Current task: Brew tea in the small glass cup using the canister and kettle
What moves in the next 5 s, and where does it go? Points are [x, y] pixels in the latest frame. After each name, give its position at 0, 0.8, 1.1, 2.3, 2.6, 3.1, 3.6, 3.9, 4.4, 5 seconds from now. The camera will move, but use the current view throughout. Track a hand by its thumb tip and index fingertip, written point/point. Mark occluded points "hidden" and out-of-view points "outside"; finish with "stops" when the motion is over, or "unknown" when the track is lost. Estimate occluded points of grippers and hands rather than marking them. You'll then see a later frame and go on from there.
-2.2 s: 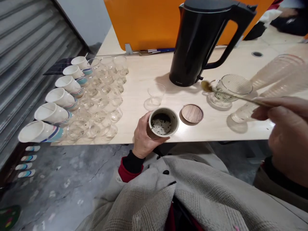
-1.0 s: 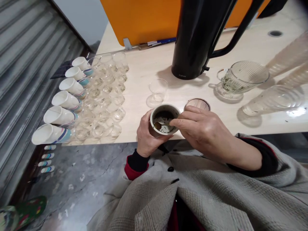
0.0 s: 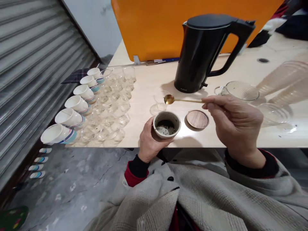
beige ceramic tea canister: [166, 127] [167, 126] [166, 126] [165, 124] [165, 124] [167, 127] [161, 129] [161, 130] [160, 127] [146, 65]
round wooden lid: [197, 119] [197, 119] [197, 119] [197, 119] [197, 119] [187, 117] [160, 127] [164, 124] [162, 125] [143, 53]
long gold spoon: [185, 100] [172, 98] [175, 96] [233, 97] [231, 101] [228, 108] [225, 114] stops
left hand: [173, 138]/[156, 117] [172, 137]/[156, 117] [172, 137]/[156, 117] [172, 135]/[156, 116] [172, 135]/[156, 116] [174, 138]/[159, 117] [173, 136]/[159, 116] [174, 137]/[159, 116] [174, 139]/[158, 114] [157, 73]/[137, 57]
right hand: [209, 105]/[201, 100] [182, 99]/[172, 100] [189, 96]/[183, 95] [235, 93]/[240, 98] [197, 120]/[200, 104] [180, 125]/[179, 105] [154, 138]/[153, 117] [157, 134]/[158, 114] [161, 137]/[157, 113] [194, 130]/[186, 123]

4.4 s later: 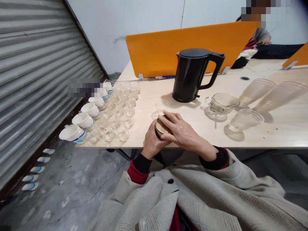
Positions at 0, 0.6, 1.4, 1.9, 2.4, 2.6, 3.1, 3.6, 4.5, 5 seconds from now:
beige ceramic tea canister: [160, 130] [150, 81] [158, 93] stops
round wooden lid: [162, 124] [148, 72] [158, 88] stops
black electric kettle: [191, 75] [191, 75] [191, 75] [191, 75] [191, 75] [191, 75] [191, 75] [191, 75] [189, 78] [195, 91]
small clear cup: [161, 108] [161, 108] [161, 108] [161, 108] [161, 108] [162, 111] [163, 113] [164, 114] [162, 117] [162, 117]
left hand: [173, 140]/[159, 119] [158, 86]/[143, 75] [164, 97]/[154, 88] [155, 101]/[149, 89] [168, 113]/[157, 99] [166, 113]/[158, 103] [168, 118]/[159, 108] [168, 119]/[160, 110] [167, 120]/[154, 106] [161, 116]/[151, 106]
right hand: [161, 135]/[158, 116] [189, 131]/[183, 127] [186, 134]/[183, 131] [186, 135]/[183, 132] [185, 135]/[182, 132] [185, 135]/[183, 132] [186, 134]/[182, 129] [199, 101]/[201, 92] [208, 63]/[210, 68] unknown

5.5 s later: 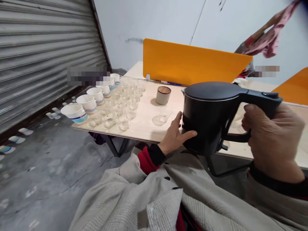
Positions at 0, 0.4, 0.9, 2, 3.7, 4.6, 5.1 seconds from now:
black electric kettle: [209, 118] [209, 124] [206, 123] [202, 119] [203, 117] [198, 91] [195, 90]
left hand: [197, 132]/[185, 112] [203, 135]/[193, 120] [197, 128]/[192, 121] [190, 124]/[190, 121] [190, 123]/[189, 119] [158, 117]/[155, 112] [157, 119]/[156, 114]
right hand: [243, 107]/[251, 112] [243, 93]/[244, 104] [224, 76]/[224, 93] [207, 77]/[213, 92] [210, 77]/[212, 93] [228, 77]/[230, 84] unknown

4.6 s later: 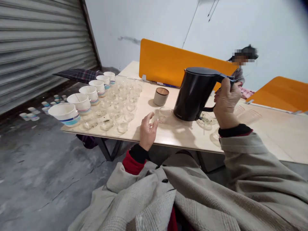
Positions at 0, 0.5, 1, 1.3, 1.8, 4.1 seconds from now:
left hand: [159, 119]/[155, 113] [157, 121]/[155, 115] [166, 121]/[158, 106] [167, 121]/[159, 105] unknown

